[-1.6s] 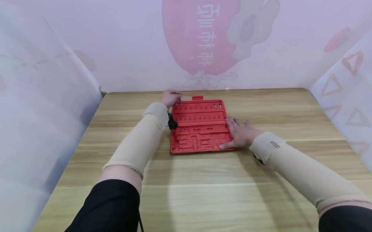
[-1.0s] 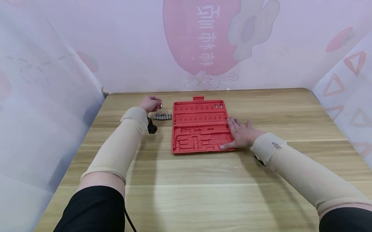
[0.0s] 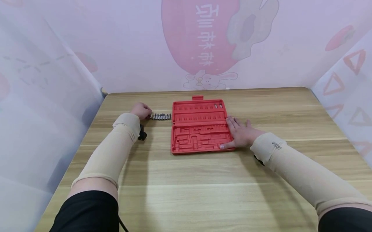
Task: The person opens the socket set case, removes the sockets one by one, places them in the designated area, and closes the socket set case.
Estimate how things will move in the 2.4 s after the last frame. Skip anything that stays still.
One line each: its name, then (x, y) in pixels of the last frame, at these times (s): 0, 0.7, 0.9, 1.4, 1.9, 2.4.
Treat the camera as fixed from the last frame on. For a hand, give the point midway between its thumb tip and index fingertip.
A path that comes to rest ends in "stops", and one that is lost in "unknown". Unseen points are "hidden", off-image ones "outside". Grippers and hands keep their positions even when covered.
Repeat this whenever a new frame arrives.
left hand: (146, 113) (147, 114) (147, 114) (150, 105) (182, 96) (199, 99)

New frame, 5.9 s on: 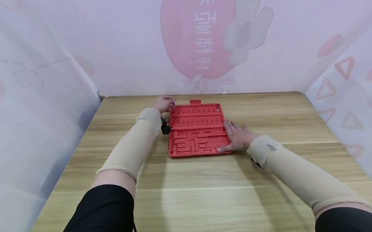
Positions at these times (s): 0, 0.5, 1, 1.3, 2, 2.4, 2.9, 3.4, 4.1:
small silver bit socket: hidden (160, 106) (146, 113) (144, 118) (146, 120) stops

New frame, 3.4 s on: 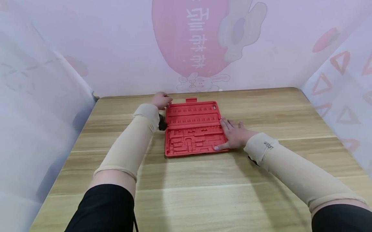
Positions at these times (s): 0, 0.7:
left hand: (165, 100) (195, 102)

